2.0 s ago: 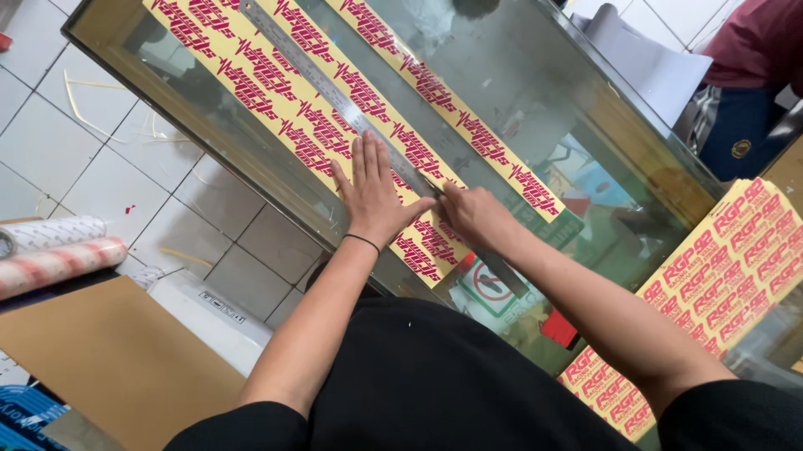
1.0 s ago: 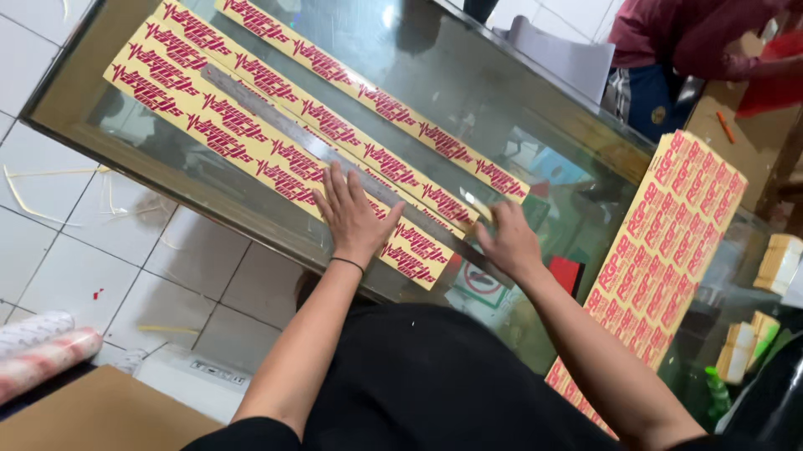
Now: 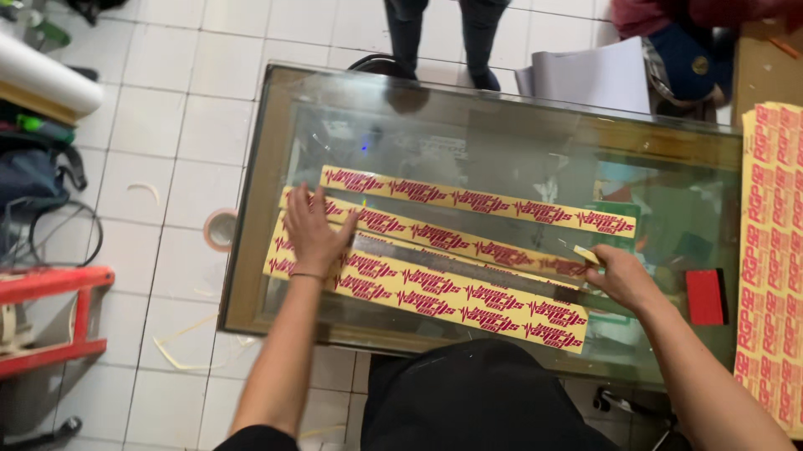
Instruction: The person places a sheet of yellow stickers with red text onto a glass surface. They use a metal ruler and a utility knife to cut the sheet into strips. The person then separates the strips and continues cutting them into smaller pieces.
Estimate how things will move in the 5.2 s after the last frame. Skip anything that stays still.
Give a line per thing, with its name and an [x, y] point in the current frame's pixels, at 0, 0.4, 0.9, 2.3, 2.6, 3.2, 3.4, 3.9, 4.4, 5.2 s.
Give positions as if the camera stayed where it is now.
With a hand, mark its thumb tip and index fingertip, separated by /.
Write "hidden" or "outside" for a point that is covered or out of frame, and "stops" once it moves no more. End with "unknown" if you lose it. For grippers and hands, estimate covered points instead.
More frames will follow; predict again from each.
metal ruler: [477, 269] [477, 269] [477, 269] [477, 269] [477, 269] [492, 270] [488, 273] [480, 282] [492, 277] [482, 273]
utility knife: [585, 253] [618, 200] [574, 216] [603, 215] [629, 190] [567, 306] [611, 320] [615, 315] [626, 316] [625, 320]
yellow sticker strip with red text: [477, 200] [477, 194] [469, 213] [487, 188] [510, 172] [513, 165] stops
yellow sticker strip with red text: [433, 236] [477, 201] [472, 207] [496, 173] [520, 157] [535, 156] stops
left hand: [359, 215]/[323, 188] [380, 204]/[364, 167] [376, 201]/[363, 183] [273, 145]/[273, 143] [245, 146]/[244, 155] [234, 249]/[234, 252] [337, 277]/[317, 268] [357, 258]/[322, 244] [356, 195]/[337, 168] [175, 209]/[152, 186]
right hand: [584, 273]/[592, 264] [605, 223]/[623, 203] [578, 235]/[588, 218] [613, 224]/[614, 222] [637, 199]/[636, 182] [563, 317]/[567, 287] [607, 329]/[612, 299] [620, 324]/[616, 309] [625, 325]/[621, 297] [626, 330]/[624, 311]

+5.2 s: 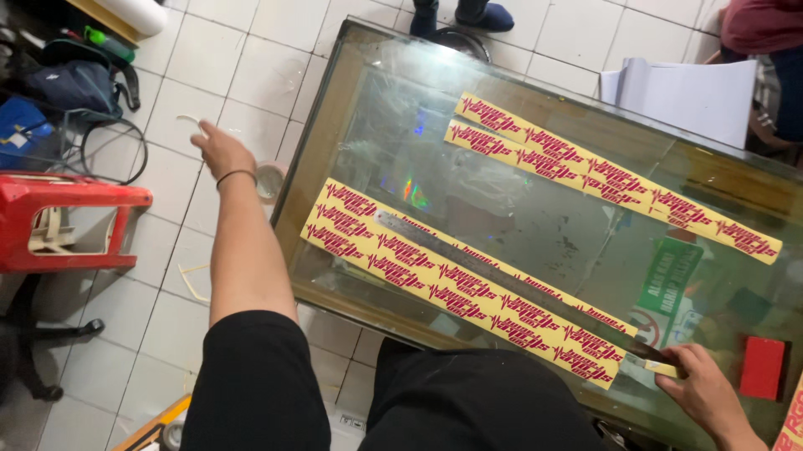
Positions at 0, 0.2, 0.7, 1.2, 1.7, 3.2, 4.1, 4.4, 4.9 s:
metal ruler: [521, 286] [517, 285] [494, 270] [460, 277] [456, 276] [446, 273] [449, 273] [463, 280] [460, 282]
utility knife: [659, 367] [656, 359] [631, 362] [586, 339] [606, 379] stops
left hand: [223, 152]/[206, 124] [222, 199]/[211, 182] [225, 272]/[196, 252] [361, 231]/[317, 205] [372, 231]/[322, 204] [368, 226]/[323, 203] [365, 226]/[321, 202] [361, 229]/[315, 208] [368, 232]/[319, 209]
right hand: [658, 378]/[660, 357] [657, 372]/[666, 363] [627, 369]/[627, 344] [576, 354]/[589, 327] [608, 357]/[612, 350] [614, 359]/[614, 348] [613, 358]/[612, 347] [604, 376]/[608, 350] [607, 359]/[606, 354]

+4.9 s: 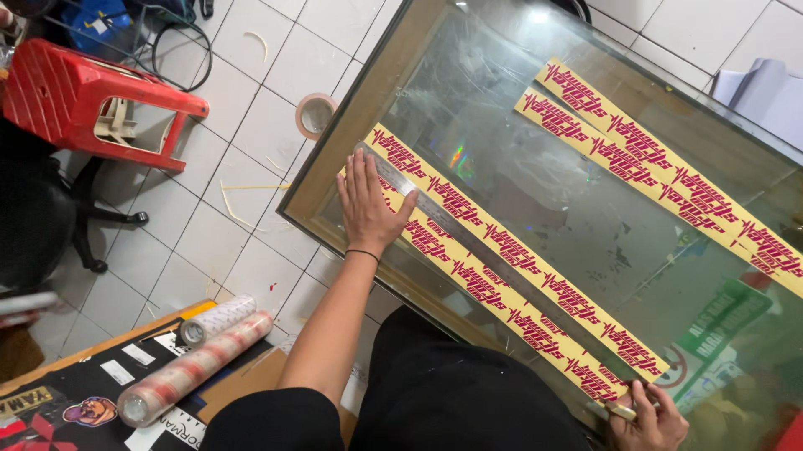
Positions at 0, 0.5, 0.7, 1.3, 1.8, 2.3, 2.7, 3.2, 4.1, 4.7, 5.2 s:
metal ruler: [496, 267] [493, 265] [493, 264] [495, 263] [489, 259] [489, 254] [488, 250] [489, 248] [494, 251] [490, 256] [495, 260]

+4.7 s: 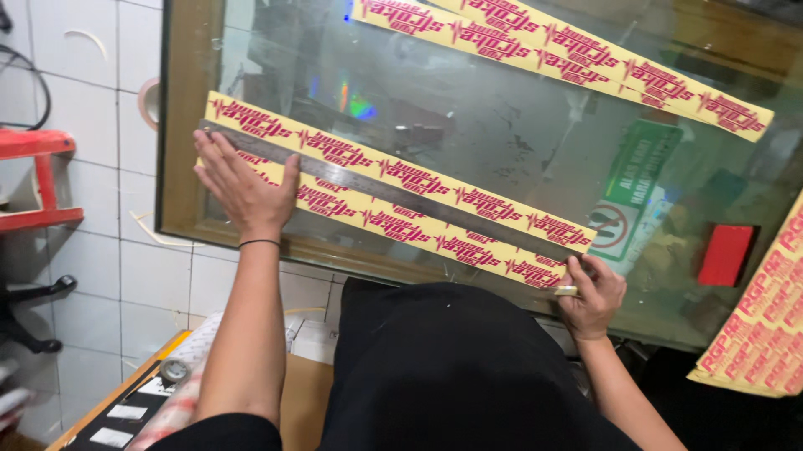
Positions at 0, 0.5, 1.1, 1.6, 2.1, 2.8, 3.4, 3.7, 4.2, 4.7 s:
metal ruler: [395, 197] [400, 199] [404, 201] [401, 200] [399, 200] [360, 193] [363, 198] [366, 196] [378, 197] [362, 198]
utility knife: [565, 291] [565, 291] [565, 292] [564, 292] [589, 284] [238, 118] [233, 130] [251, 138] [308, 160] [313, 144]
left hand: [302, 155]/[215, 130] [287, 157]/[212, 133] [288, 159]/[213, 137] [288, 158]/[214, 136] [309, 166]/[214, 133] [309, 174]/[221, 137] [303, 164]/[214, 133] [292, 158]/[215, 133] [308, 161]/[213, 132] [355, 193]/[285, 169]
right hand: [569, 269]/[568, 259] [572, 267]/[567, 260] [569, 270]/[568, 263] [569, 271]/[567, 264] [584, 269]/[590, 253] [253, 129]/[262, 127] [245, 135]/[257, 137] [270, 146]/[285, 147] [324, 167]/[342, 170] [342, 145]/[356, 141]

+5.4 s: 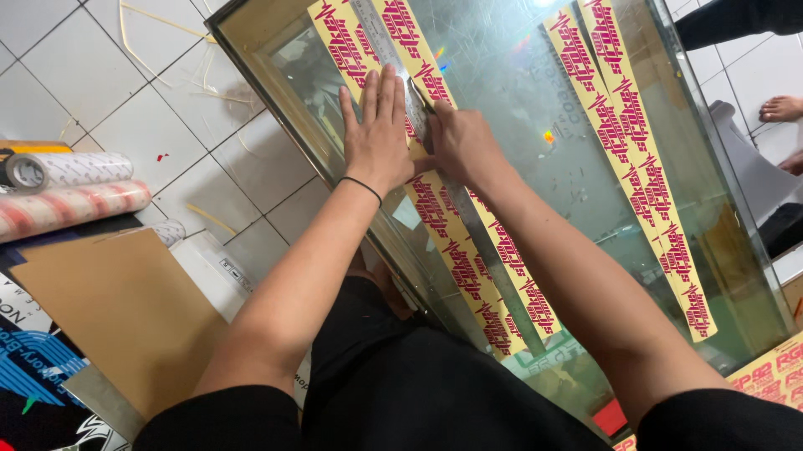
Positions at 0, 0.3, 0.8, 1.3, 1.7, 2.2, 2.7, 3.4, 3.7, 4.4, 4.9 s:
metal ruler: [445, 169] [444, 164] [454, 191] [462, 197] [459, 199] [458, 202] [456, 196] [460, 213] [477, 237] stops
utility knife: [424, 101] [455, 165] [455, 156] [456, 157] [457, 158] [457, 158] [456, 167] [485, 222] stops
left hand: [436, 158]/[398, 77] [448, 159]/[398, 72] [471, 223]/[430, 154] [484, 233]/[433, 156] [484, 233]/[433, 156] [485, 236]/[434, 156] [482, 234]/[434, 157] [491, 260]/[450, 188] [508, 289]/[464, 211] stops
right hand: [435, 118]/[441, 128] [460, 181]/[470, 190] [463, 184]/[469, 184] [475, 178]/[476, 182] [475, 178]/[477, 184] [477, 184]/[480, 193] [464, 185]/[469, 194] [494, 242]/[492, 234] [492, 236]/[495, 238] [504, 234]/[500, 240] [500, 234]/[502, 244]

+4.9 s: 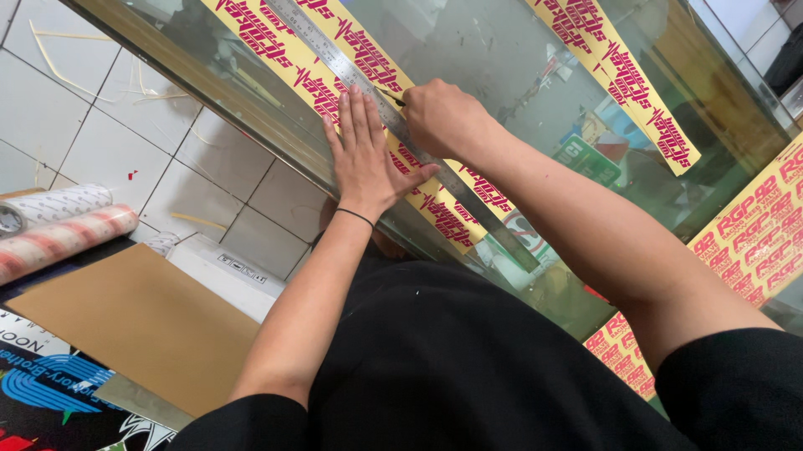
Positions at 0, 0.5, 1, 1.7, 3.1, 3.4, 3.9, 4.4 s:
metal ruler: [394, 123] [393, 122] [398, 129] [402, 130] [411, 141] [410, 140] [373, 102] [363, 91]
utility knife: [394, 99] [394, 98] [400, 112] [445, 152] [512, 232] [525, 244] [483, 148] [483, 153]
yellow sticker strip with red text: hidden hidden hidden hidden [393, 88] [393, 88] [350, 39] [332, 6]
left hand: [443, 166]/[364, 95] [442, 165]/[364, 94] [434, 165]/[367, 94] [438, 171]/[401, 128] [456, 188]/[405, 128] [458, 189]/[405, 128] [449, 190]/[401, 130] [424, 190]/[401, 124]
right hand: [411, 109]/[422, 122] [407, 108]/[420, 121] [411, 126]/[425, 133] [456, 162]/[459, 166] [519, 250]/[521, 244] [532, 263]/[536, 253] [469, 188]/[495, 160] [468, 184]/[493, 170]

